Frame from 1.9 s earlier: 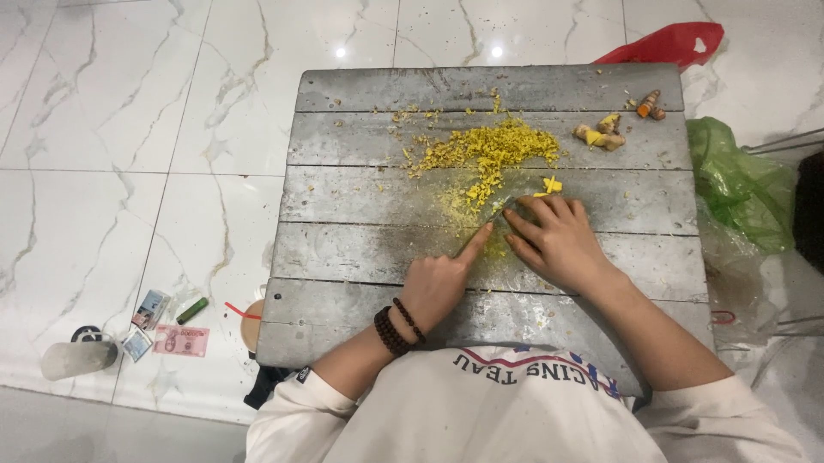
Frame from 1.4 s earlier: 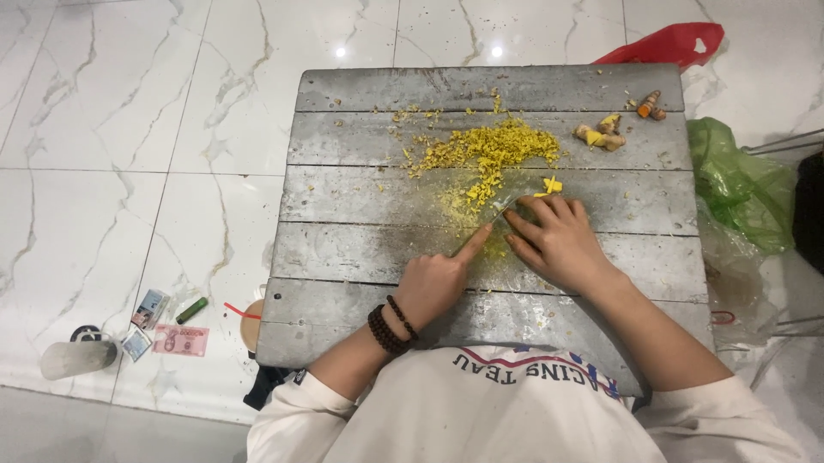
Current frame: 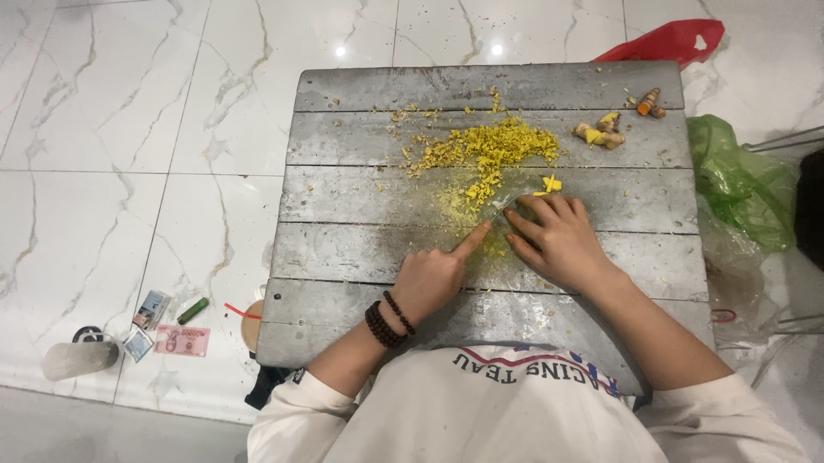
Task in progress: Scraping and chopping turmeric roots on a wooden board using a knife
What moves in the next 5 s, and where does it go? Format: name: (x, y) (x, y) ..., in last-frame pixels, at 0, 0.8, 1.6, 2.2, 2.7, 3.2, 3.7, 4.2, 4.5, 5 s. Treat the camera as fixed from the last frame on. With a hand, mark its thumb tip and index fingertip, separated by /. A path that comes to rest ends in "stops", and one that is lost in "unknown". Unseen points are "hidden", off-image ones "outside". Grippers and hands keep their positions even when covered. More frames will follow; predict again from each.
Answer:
small peeled turmeric slice: (550, 184) (550, 184) (550, 184) (550, 184) (550, 184) (550, 184) (551, 184) (549, 186) (518, 206) (509, 207)
right hand: (510, 236)/(507, 217) (510, 238)/(508, 217) (511, 236)/(509, 216) (511, 236)/(509, 216) (512, 234)/(508, 215) (511, 235)/(509, 214) (554, 201)/(553, 192) (551, 189)/(556, 185) (520, 215)/(514, 208) (512, 218)/(510, 210)

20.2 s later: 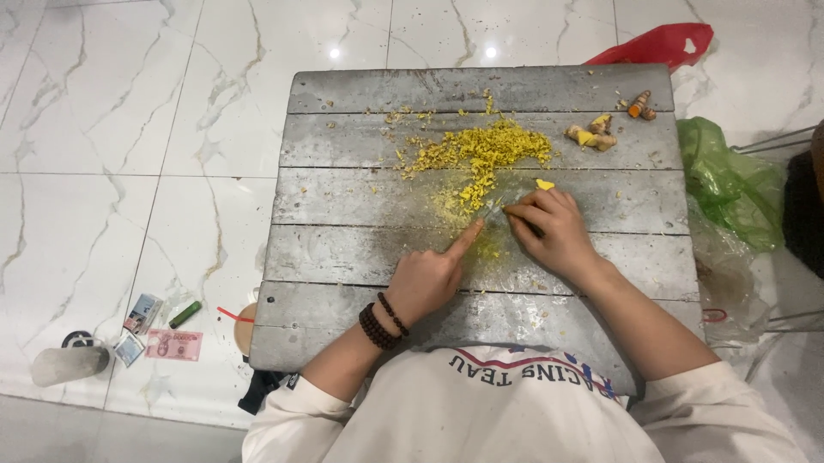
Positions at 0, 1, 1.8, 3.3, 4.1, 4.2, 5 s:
knife with yellow handle: (488, 213) (492, 215) (489, 215) (480, 222) (471, 232) (471, 232) (476, 220)
left hand: (455, 266)/(480, 224) (454, 265)/(487, 226) (455, 260)/(483, 222) (456, 251)/(474, 207) (412, 235)/(439, 220) (405, 231)/(434, 220) (443, 251)/(462, 221)

